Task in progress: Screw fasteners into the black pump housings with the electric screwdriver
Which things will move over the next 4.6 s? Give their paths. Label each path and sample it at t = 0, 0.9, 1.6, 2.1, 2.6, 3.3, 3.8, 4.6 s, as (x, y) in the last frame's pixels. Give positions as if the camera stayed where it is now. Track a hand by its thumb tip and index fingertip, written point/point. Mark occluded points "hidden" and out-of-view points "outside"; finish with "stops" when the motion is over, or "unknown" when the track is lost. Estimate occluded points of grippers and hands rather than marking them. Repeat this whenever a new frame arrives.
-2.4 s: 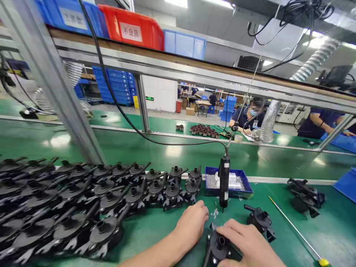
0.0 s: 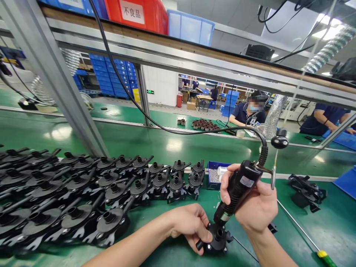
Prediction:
black pump housing: (217, 240) (215, 242) (220, 242) (228, 243) stops
black electric screwdriver: (238, 191) (226, 199) (226, 196) (250, 198) (235, 191) (243, 197) (248, 198) (244, 199)
left hand: (211, 247)/(208, 238) (212, 245)/(206, 237) (217, 232)/(210, 228) (211, 214)/(216, 212) unknown
right hand: (260, 177)/(231, 170) (208, 194)/(214, 185) (209, 192)/(215, 179) (236, 190)/(241, 180) (223, 191)/(227, 186) (231, 192)/(234, 180) (233, 188)/(239, 183) (234, 199)/(240, 187)

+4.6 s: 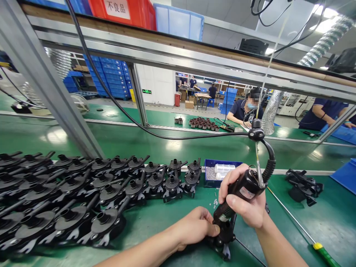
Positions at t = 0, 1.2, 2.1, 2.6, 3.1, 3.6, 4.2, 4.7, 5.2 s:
black pump housing: (223, 239) (220, 234) (218, 234) (222, 238) (222, 239) (224, 240) (224, 232) (225, 227) (225, 227)
black electric screwdriver: (238, 196) (243, 199) (239, 199) (244, 193) (237, 196) (231, 196) (234, 198) (248, 194) (233, 189)
right hand: (226, 196)/(232, 183) (228, 213)/(229, 200) (226, 213)/(227, 199) (229, 193)/(236, 182) (223, 204)/(225, 188) (214, 190)/(220, 184) (217, 205)/(220, 192) (230, 189)/(238, 184) (218, 188)/(223, 182)

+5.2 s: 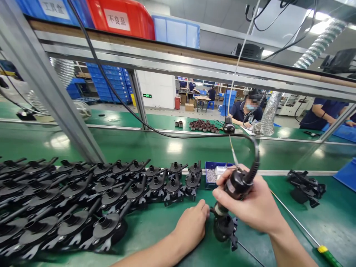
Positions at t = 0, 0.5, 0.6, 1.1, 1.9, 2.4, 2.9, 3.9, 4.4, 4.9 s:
black pump housing: (225, 229) (225, 229) (225, 229) (228, 230) (227, 230) (230, 232) (230, 233) (230, 234) (223, 230) (219, 230)
black electric screwdriver: (233, 191) (240, 192) (240, 192) (237, 191) (241, 199) (236, 191) (234, 191) (235, 192) (238, 198) (234, 199)
right hand: (217, 190)/(222, 184) (225, 186)/(230, 183) (224, 187)/(230, 181) (222, 193)/(224, 182) (227, 212)/(225, 192) (219, 184)/(227, 179) (217, 186)/(226, 178) (219, 189)/(225, 178) (225, 188)/(232, 180) (215, 206)/(220, 191)

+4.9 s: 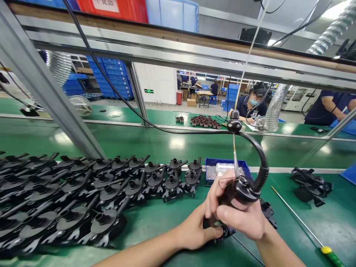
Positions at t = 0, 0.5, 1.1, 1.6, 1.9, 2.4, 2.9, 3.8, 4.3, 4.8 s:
black pump housing: (218, 229) (216, 227) (217, 229) (216, 219) (216, 217) (217, 219) (216, 221) (217, 219) stops
black electric screwdriver: (234, 201) (231, 196) (241, 194) (250, 180) (244, 178) (242, 182) (246, 186) (244, 185) (243, 194) (244, 195)
left hand: (226, 236)/(227, 200) (226, 236)/(227, 199) (225, 235)/(222, 200) (220, 232)/(217, 194) stops
right hand: (213, 208)/(219, 192) (210, 198)/(212, 195) (226, 191)/(233, 183) (235, 173)/(239, 170) (227, 175)/(230, 172) (226, 193)/(226, 184) (225, 191)/(232, 190) (231, 187)/(236, 181) (231, 204)/(232, 191) (229, 205)/(232, 196)

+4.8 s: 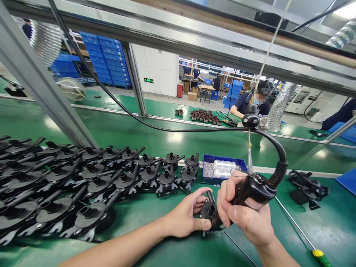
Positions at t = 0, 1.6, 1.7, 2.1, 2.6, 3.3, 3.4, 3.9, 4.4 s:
black pump housing: (210, 217) (215, 232) (215, 235) (215, 235) (218, 235) (206, 219) (206, 219) (206, 222) (209, 226)
black electric screwdriver: (245, 199) (238, 196) (238, 196) (239, 194) (235, 194) (235, 176) stops
left hand: (214, 232)/(214, 193) outside/(221, 212) outside/(220, 213) outside/(220, 214) (220, 264)/(219, 204) (213, 219)/(200, 191) (212, 220)/(199, 189) (209, 229)/(201, 194) (202, 225)/(210, 224)
right hand: (228, 210)/(230, 198) (219, 203)/(222, 197) unknown

